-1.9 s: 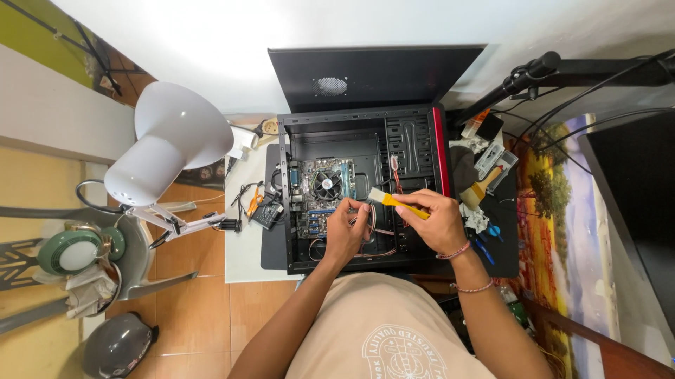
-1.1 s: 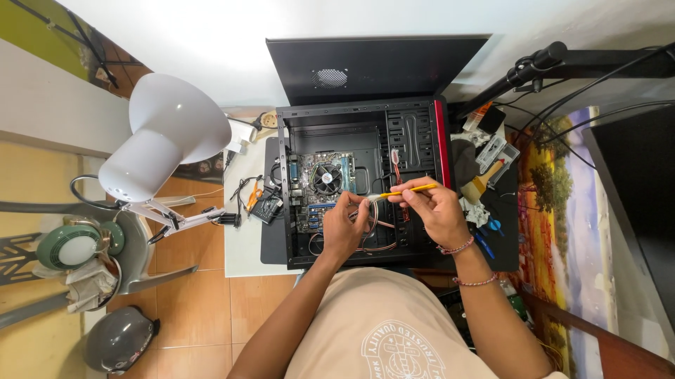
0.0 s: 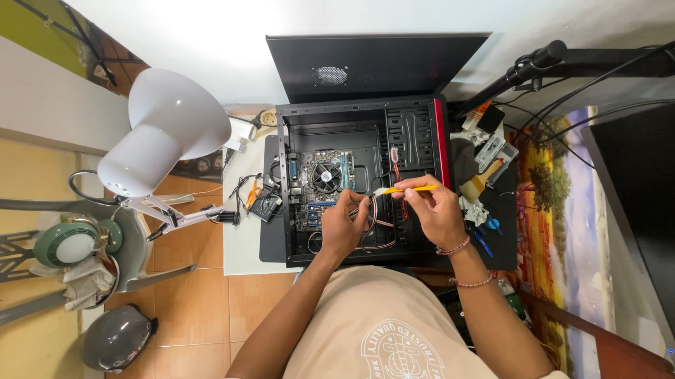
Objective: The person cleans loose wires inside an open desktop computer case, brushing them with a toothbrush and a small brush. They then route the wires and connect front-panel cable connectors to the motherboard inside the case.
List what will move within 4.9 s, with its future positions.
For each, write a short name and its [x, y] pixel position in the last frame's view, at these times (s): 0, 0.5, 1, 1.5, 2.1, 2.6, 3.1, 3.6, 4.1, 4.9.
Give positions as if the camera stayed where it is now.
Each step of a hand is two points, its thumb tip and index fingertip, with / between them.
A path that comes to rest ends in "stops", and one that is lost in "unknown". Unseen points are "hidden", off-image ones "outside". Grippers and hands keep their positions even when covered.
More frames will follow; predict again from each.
small yellow brush: [405, 189] [406, 191] [406, 191] [409, 187] [407, 191] [411, 194] [411, 190] [414, 186] [404, 201] [395, 205]
right hand: [408, 192]/[401, 186] [409, 191]/[402, 188] [411, 191]/[402, 188] [426, 186]/[417, 183] [424, 189]/[413, 184] [427, 195]/[415, 188] [426, 193]/[414, 187] [430, 182]/[415, 178] [380, 213]/[383, 201] [373, 210]/[375, 205]

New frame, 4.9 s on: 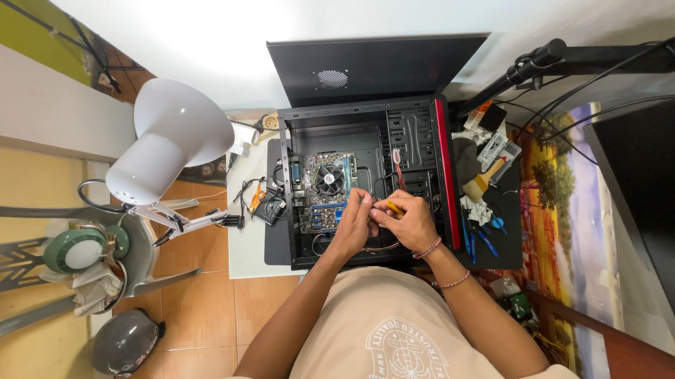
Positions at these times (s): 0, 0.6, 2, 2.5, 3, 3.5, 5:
small yellow brush: [394, 207] [413, 198] [418, 187] [416, 189] [420, 187] [409, 193] [418, 191]
left hand: [368, 197]/[370, 203] [384, 207]/[381, 197] [378, 204]/[377, 203] [374, 201]/[375, 203] [374, 200]/[376, 202] [376, 202]/[378, 204] [382, 204]/[381, 208]
right hand: [373, 213]/[375, 208] [388, 198]/[391, 197] [419, 182]/[408, 184] [419, 183]/[406, 186] [425, 180]/[410, 184] [423, 187]/[404, 192] [433, 185]/[415, 188]

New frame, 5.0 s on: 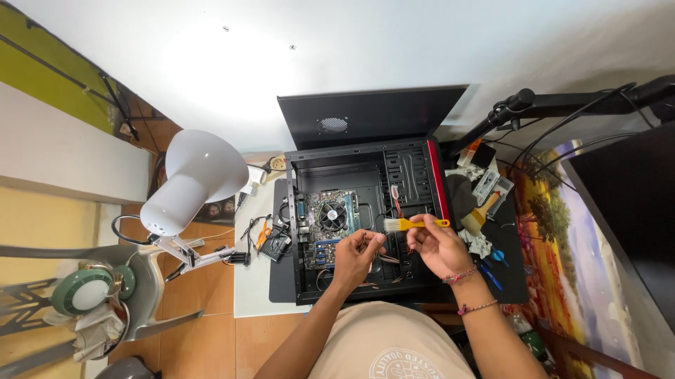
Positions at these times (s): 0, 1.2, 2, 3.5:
bundle of multicolored front-panel wires: [377, 253] [370, 252] [364, 249] [351, 243]
left hand: [382, 237]/[382, 240] [370, 232]/[372, 235] [360, 227]/[362, 231] [343, 245]/[343, 239]
right hand: [430, 218]/[413, 221] [417, 228]/[429, 235] [410, 233]/[417, 231] [355, 241]/[352, 228]

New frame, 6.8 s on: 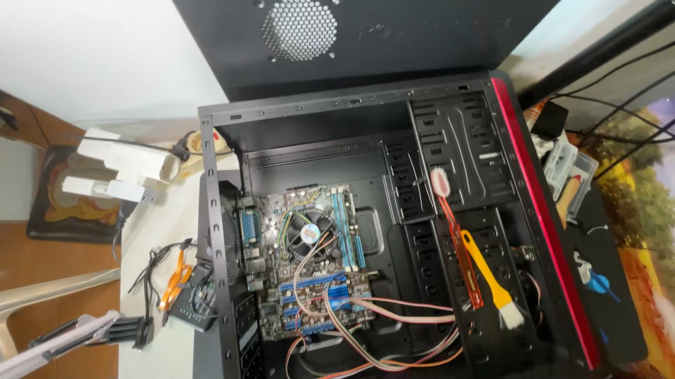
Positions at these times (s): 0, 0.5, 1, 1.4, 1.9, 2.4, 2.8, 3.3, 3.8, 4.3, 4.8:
bundle of multicolored front-panel wires: [343, 311] [343, 311] [343, 311] [333, 304] [326, 284] [330, 279] [332, 276] [335, 280] [332, 299] [334, 280] [322, 285]

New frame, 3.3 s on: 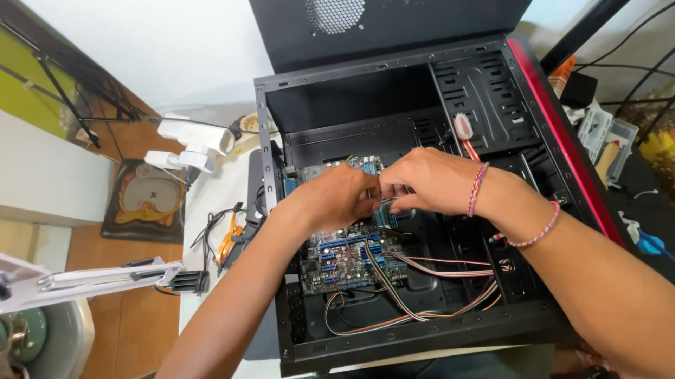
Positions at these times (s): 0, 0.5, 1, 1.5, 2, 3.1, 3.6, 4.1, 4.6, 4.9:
bundle of multicolored front-panel wires: [380, 240] [378, 259] [379, 238] [368, 240] [372, 234] [387, 228] [387, 227] [373, 227] [370, 233] [369, 237]
left hand: [374, 206]/[369, 203] [360, 209]/[355, 203] [354, 187]/[353, 181] [349, 157]/[344, 152] [356, 164]/[348, 160] [360, 157]/[353, 154] [359, 161]/[354, 157] [355, 170]/[351, 165] [353, 174]/[351, 170] [351, 181]/[352, 173]
right hand: [394, 213]/[397, 198] [394, 280]/[368, 258] [395, 243]/[381, 228] [372, 298]/[342, 273] [380, 223]/[364, 199] [357, 291]/[342, 293] [363, 277]/[360, 276] [369, 262]/[362, 259] [376, 259]/[367, 256] [378, 263]/[369, 258]

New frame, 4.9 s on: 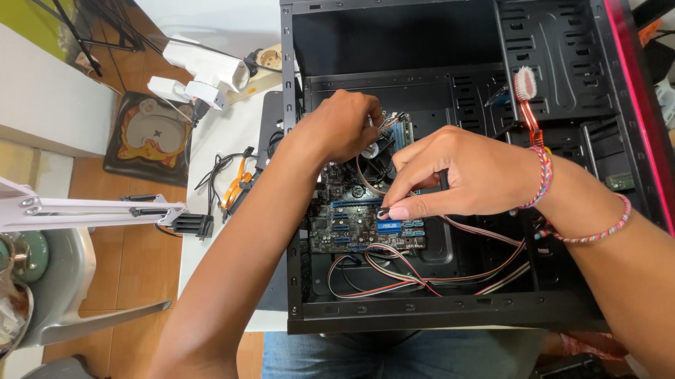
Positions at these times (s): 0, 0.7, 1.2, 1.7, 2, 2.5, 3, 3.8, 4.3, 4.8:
bundle of multicolored front-panel wires: [384, 196] [395, 207] [387, 208] [377, 216] [378, 215] [379, 217] [377, 215] [375, 215] [378, 208] [371, 204]
left hand: [372, 133]/[375, 124] [370, 219]/[353, 231] [363, 256]/[352, 263] [362, 267]/[353, 268] [353, 278]/[359, 257] [348, 288]/[362, 250] [347, 293]/[371, 242] [352, 285]/[364, 246] stops
right hand: [398, 221]/[388, 214] [404, 215]/[404, 205] [412, 233]/[413, 229] [405, 235]/[412, 227] [406, 233]/[412, 225] [411, 235]/[422, 226] [406, 236]/[416, 225] [403, 233]/[404, 231] [404, 234]/[409, 228] [396, 235]/[389, 232]

